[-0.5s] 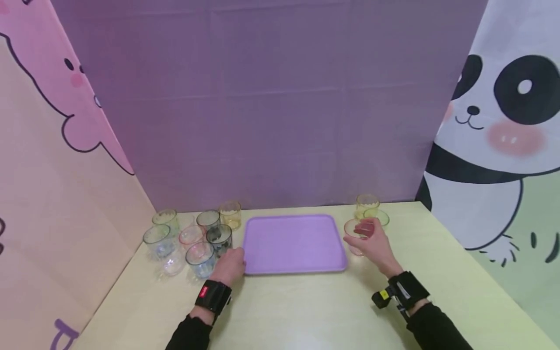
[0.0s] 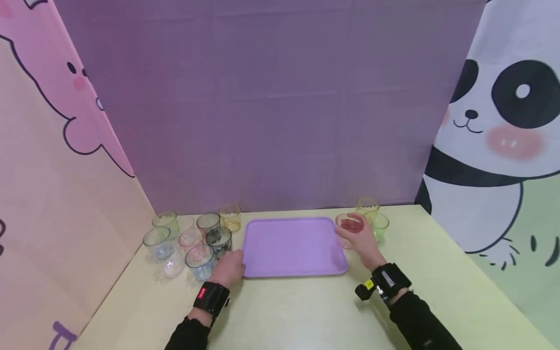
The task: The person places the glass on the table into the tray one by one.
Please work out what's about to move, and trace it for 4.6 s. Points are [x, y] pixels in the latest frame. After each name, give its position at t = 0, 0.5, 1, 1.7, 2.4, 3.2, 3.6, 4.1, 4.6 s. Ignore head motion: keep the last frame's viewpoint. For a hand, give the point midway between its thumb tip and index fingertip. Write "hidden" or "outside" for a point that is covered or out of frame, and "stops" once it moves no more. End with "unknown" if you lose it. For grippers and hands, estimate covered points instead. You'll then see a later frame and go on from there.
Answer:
pink glass: [348, 231] [339, 225] [332, 219] [325, 217] stops
right hand: [344, 220] [336, 215] [329, 211] [324, 209] [324, 211] [327, 206] [332, 206] [342, 208] [355, 206]

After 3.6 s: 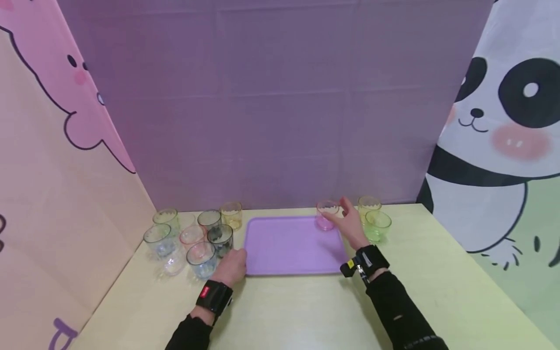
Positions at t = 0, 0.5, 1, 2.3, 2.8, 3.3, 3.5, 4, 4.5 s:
green glass: [377, 227] [377, 227] hidden [376, 228] [375, 227] [375, 228] [375, 227] [374, 228] [364, 228]
right hand: [336, 205] [345, 207] [359, 205] [380, 218] [380, 218] [379, 219] [379, 219] [373, 217] [360, 217]

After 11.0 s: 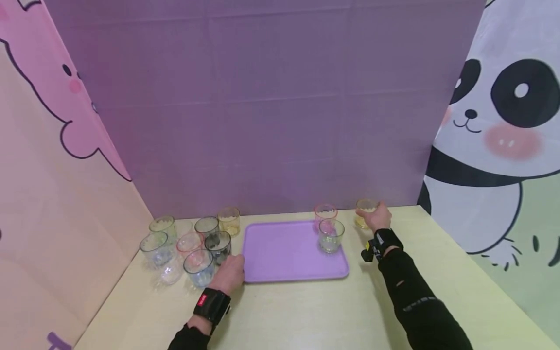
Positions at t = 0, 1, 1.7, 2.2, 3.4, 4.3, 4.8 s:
yellow glass: [366, 214] [365, 214] [368, 219] [363, 228] [349, 238] [339, 254] [337, 257]
right hand: [370, 207] [364, 202] [364, 207] [360, 216] [345, 231] [338, 252] [336, 254]

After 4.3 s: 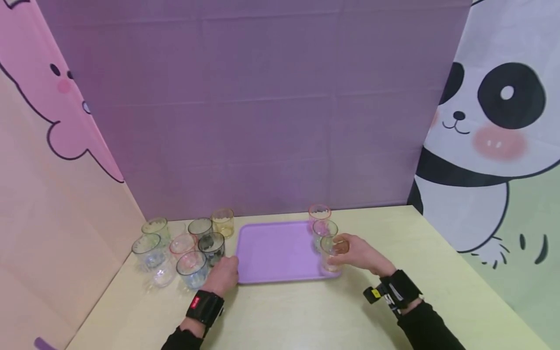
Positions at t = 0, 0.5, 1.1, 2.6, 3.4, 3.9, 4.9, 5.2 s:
left hand: [237, 271] [237, 271] [238, 271] [237, 271] [238, 271] [236, 269] [206, 254] [202, 258]
right hand: [332, 251] [330, 254] [331, 254] [344, 259] [341, 258] stops

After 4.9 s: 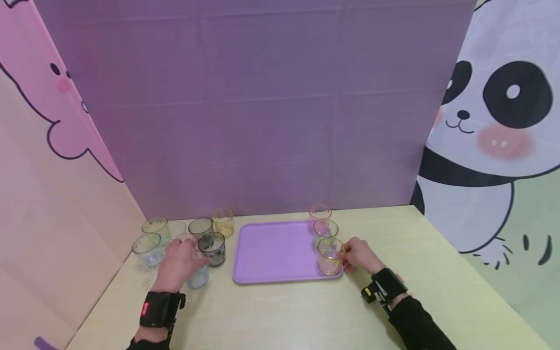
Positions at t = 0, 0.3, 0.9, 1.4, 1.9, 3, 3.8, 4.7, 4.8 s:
blue glass: [196, 272] [196, 272] [196, 271] [197, 274] [206, 262] [253, 238] [282, 224] [296, 219] [296, 219]
left hand: [206, 254] [202, 258] [201, 261] [200, 267] [211, 254] [260, 228] [287, 214] [298, 212] [297, 213]

